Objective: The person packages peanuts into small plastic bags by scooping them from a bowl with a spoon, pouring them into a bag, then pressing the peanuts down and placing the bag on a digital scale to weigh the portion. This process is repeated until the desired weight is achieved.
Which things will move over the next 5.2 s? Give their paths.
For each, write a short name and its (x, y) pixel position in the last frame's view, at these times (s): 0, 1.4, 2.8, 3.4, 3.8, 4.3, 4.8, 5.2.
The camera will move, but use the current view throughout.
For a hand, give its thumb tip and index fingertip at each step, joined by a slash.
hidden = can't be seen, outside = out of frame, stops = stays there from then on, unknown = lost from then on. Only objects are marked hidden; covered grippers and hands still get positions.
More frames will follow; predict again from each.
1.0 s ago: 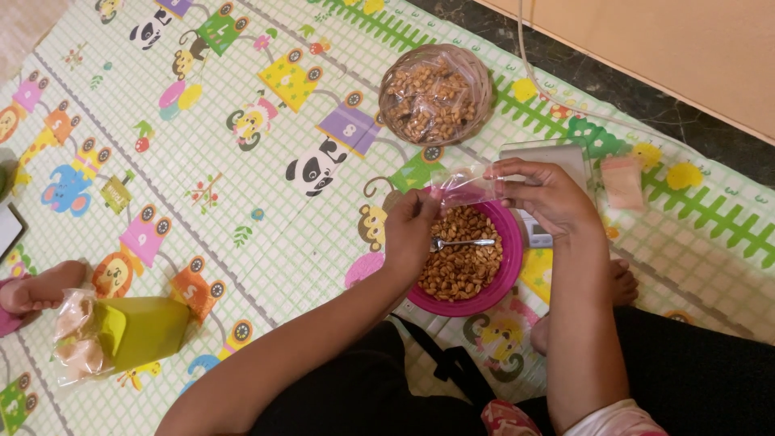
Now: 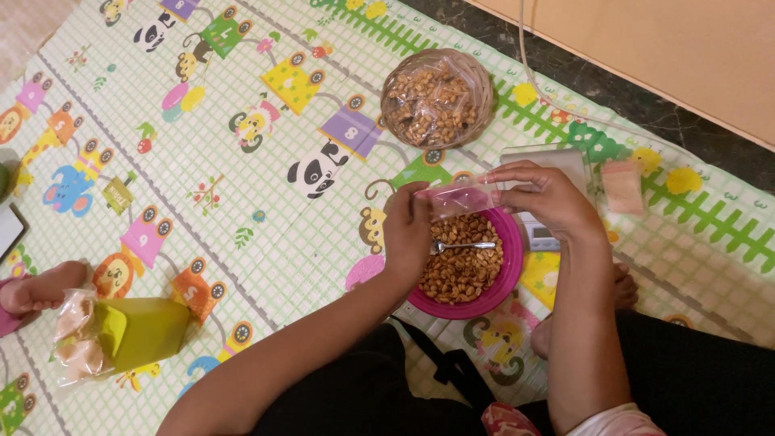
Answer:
small clear plastic bag: (460, 197) (448, 214) (449, 216) (453, 219) (453, 218) (453, 224) (438, 215) (425, 210)
metal spoon: (461, 246) (464, 244) (479, 214) (488, 209) hidden hidden hidden (468, 216)
left hand: (421, 196)/(429, 185) (456, 219)/(444, 185) (460, 225)/(445, 197) (463, 226)/(448, 200) (460, 221)/(449, 197) (462, 229)/(449, 207) (446, 212)/(438, 188) (436, 211)/(424, 186)
right hand: (495, 196)/(490, 177) (473, 239)/(469, 230) (484, 220)/(482, 213) (491, 198)/(492, 204) (462, 223)/(464, 221) (467, 216)/(470, 223) (448, 235)/(452, 238) (481, 196)/(479, 202)

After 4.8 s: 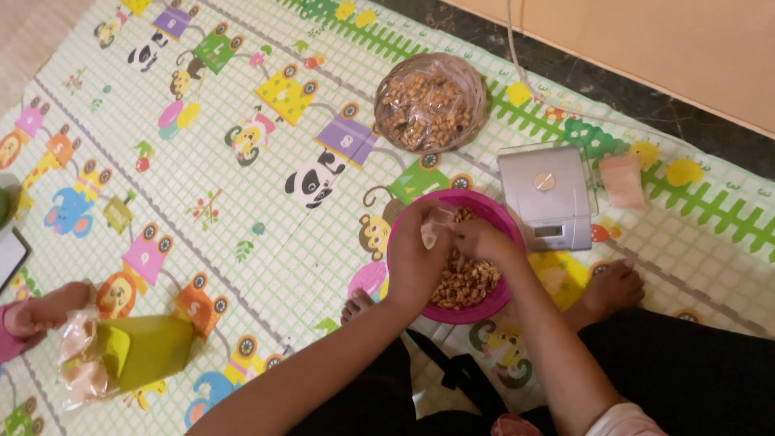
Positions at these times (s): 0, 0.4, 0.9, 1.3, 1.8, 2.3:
small clear plastic bag: (437, 226) (422, 226) (433, 233) (442, 236) (432, 234) (428, 246)
metal spoon: hidden (469, 224) (506, 185) (490, 198) (489, 186) (461, 238)
left hand: (443, 227)/(434, 202) (433, 226)/(420, 201) (441, 244)/(427, 214) (451, 248)/(440, 211) (444, 243)/(430, 209) (438, 254)/(426, 226)
right hand: (449, 245)/(453, 247) (480, 204)/(479, 210) (527, 160)/(514, 172) (508, 176)/(495, 189) (521, 162)/(503, 173) (463, 229)/(462, 234)

